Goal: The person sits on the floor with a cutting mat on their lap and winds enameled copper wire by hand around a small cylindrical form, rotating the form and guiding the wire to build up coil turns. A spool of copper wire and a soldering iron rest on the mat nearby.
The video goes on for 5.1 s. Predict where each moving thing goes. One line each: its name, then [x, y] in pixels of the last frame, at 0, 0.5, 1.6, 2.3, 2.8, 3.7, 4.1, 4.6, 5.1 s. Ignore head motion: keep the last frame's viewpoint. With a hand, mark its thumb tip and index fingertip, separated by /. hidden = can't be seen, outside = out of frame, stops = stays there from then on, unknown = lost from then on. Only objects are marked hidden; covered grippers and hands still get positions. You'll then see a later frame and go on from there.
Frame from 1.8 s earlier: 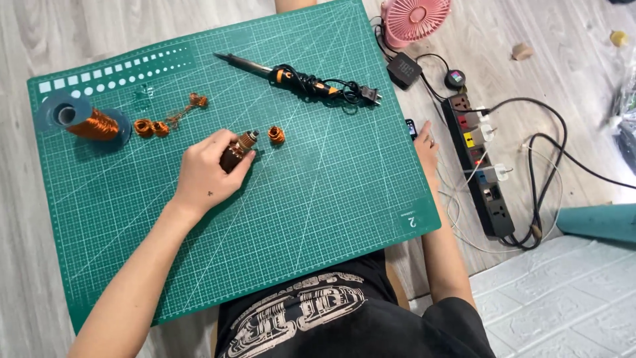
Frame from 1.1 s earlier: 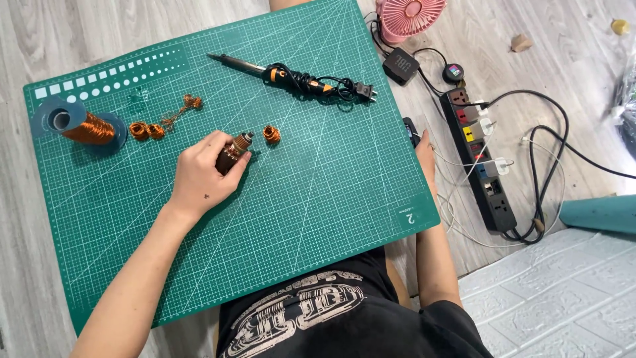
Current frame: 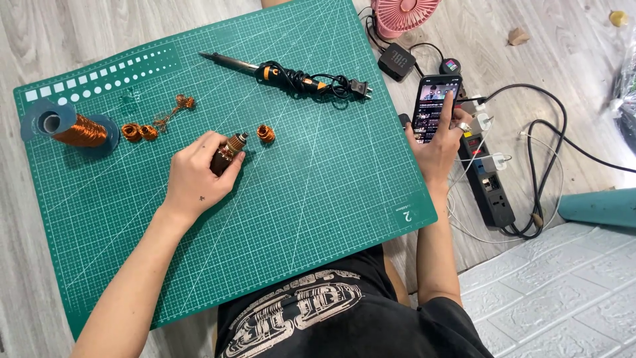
black smartphone: [434, 107] [425, 114] [411, 129] [406, 122] [404, 123] [405, 126] [405, 123] [409, 123] [422, 114]
right hand: [407, 123]/[450, 93] [401, 129]/[447, 97] [409, 145]/[432, 118] [411, 126]/[419, 118] [399, 131]/[418, 118] [406, 133]/[419, 117] [401, 130]/[419, 119] [398, 127]/[423, 118] [404, 118]/[440, 104]

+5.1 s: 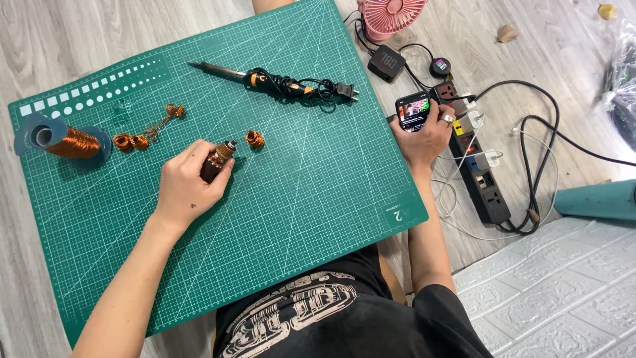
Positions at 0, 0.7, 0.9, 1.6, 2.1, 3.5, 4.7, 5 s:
brown-handled winding tool: [218, 160] [218, 161] [219, 161] [222, 160] [234, 159] [210, 165] [198, 175] [191, 181]
black smartphone: [413, 112] [415, 113] [411, 117] [403, 128] hidden hidden hidden hidden
small copper wire coil: [254, 139] [254, 139] [254, 139] [254, 139] [254, 139] [250, 147] [217, 161] [220, 162]
left hand: [233, 156]/[219, 160] [234, 157]/[220, 159] [234, 157]/[220, 159] [237, 157]/[223, 158] [242, 165]/[232, 155] [218, 168]/[206, 158] [208, 172]/[203, 156] [209, 179]/[198, 156]
right hand: [397, 117]/[430, 102] [396, 118]/[432, 101] [393, 122]/[426, 105] [406, 128]/[413, 125] [410, 143]/[417, 137] [245, 165]/[223, 150] [221, 167]/[202, 151] [221, 170]/[209, 157]

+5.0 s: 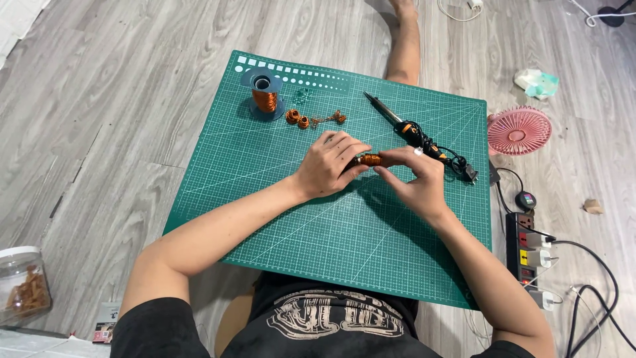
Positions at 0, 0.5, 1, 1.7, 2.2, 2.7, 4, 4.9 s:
small copper wire coil: [371, 160] [371, 162] [376, 167] [387, 164] [389, 162] [394, 149] hidden hidden
left hand: [372, 168]/[370, 147] [371, 167]/[370, 154] [366, 157]/[364, 156] [363, 159]/[362, 164] [363, 156]/[360, 159] [364, 159]/[362, 163] [360, 151]/[356, 152] [361, 171]/[348, 137]
right hand: [375, 167]/[378, 153] [372, 170]/[375, 153] [376, 170]/[377, 161] [386, 157]/[394, 150] [392, 157]/[394, 153] [391, 156]/[400, 141] [387, 163]/[383, 169] [400, 149]/[397, 153]

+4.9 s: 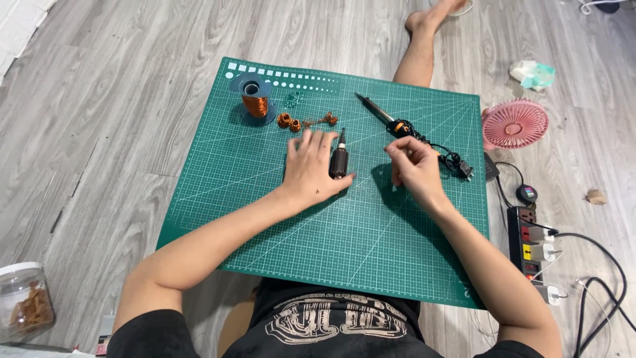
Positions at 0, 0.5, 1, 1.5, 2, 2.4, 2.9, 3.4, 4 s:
brown-handled winding tool: [340, 158] [343, 160] [345, 160] [332, 147] [338, 152] [347, 163] [343, 155] stops
left hand: [353, 172]/[338, 138] [347, 167]/[340, 152] [345, 141]/[360, 143] [357, 158]/[353, 143] [361, 165]/[355, 153] [362, 181]/[362, 167] [359, 170]/[361, 154] [355, 165]/[358, 154] [353, 163]/[358, 153]
right hand: [391, 147]/[387, 151] [377, 157]/[374, 157] [376, 166]/[372, 163] [376, 169]/[373, 167] [384, 159]/[382, 157] [377, 163]/[375, 169] [380, 160]/[378, 163] [383, 160]/[379, 165] [387, 155]/[382, 159]

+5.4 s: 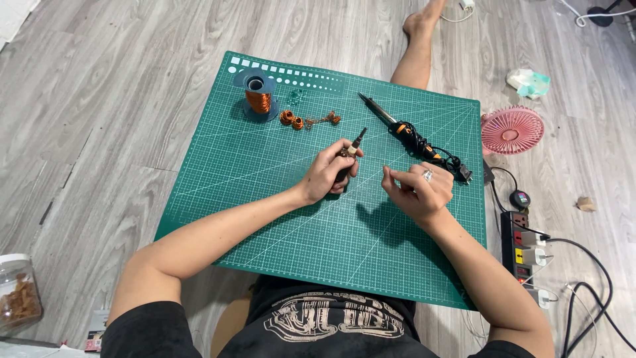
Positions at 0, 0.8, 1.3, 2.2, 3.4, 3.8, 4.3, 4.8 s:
brown-handled winding tool: [348, 157] [350, 159] [353, 163] [351, 165] [349, 163] [354, 178] [360, 192] [360, 194]
left hand: [351, 156]/[360, 154] [353, 152]/[360, 159] [360, 162]/[365, 169] [349, 152]/[361, 158] [358, 160]/[356, 162] [367, 177]/[362, 176] [372, 195]/[369, 191] [373, 200]/[366, 181]
right hand: [390, 164]/[392, 172] [371, 173]/[373, 177] [385, 163]/[378, 163] [371, 167]/[372, 170] [372, 173]/[369, 177] [384, 172]/[379, 181] [374, 180]/[375, 183] [378, 174]/[379, 175]

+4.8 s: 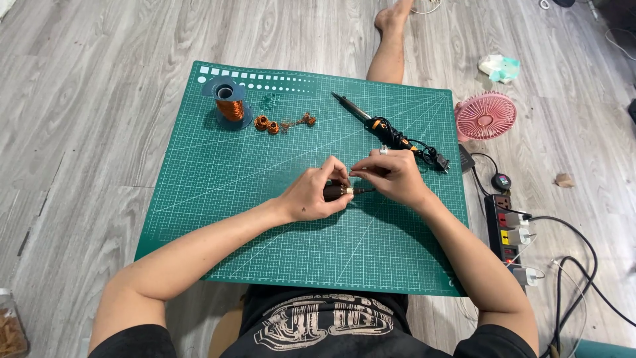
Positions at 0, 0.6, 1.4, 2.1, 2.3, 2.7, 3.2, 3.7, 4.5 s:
brown-handled winding tool: [339, 192] [337, 191] [330, 183] [323, 171] [322, 169] [318, 161] [327, 171] [324, 161] [327, 159]
left hand: [351, 197]/[343, 179] [351, 193]/[351, 188] [347, 182]/[343, 177] [334, 168]/[333, 165] [333, 167]/[331, 165] [328, 159]/[328, 148] [336, 168]/[340, 162] [330, 165]/[336, 153] [331, 157]/[341, 152]
right hand: [355, 170]/[356, 171] [348, 173]/[350, 170] [349, 170]/[349, 167] [358, 156]/[358, 153] [363, 157]/[356, 146] [358, 165]/[352, 157] [348, 172]/[349, 168] [354, 166]/[356, 164] [356, 159]/[351, 157]

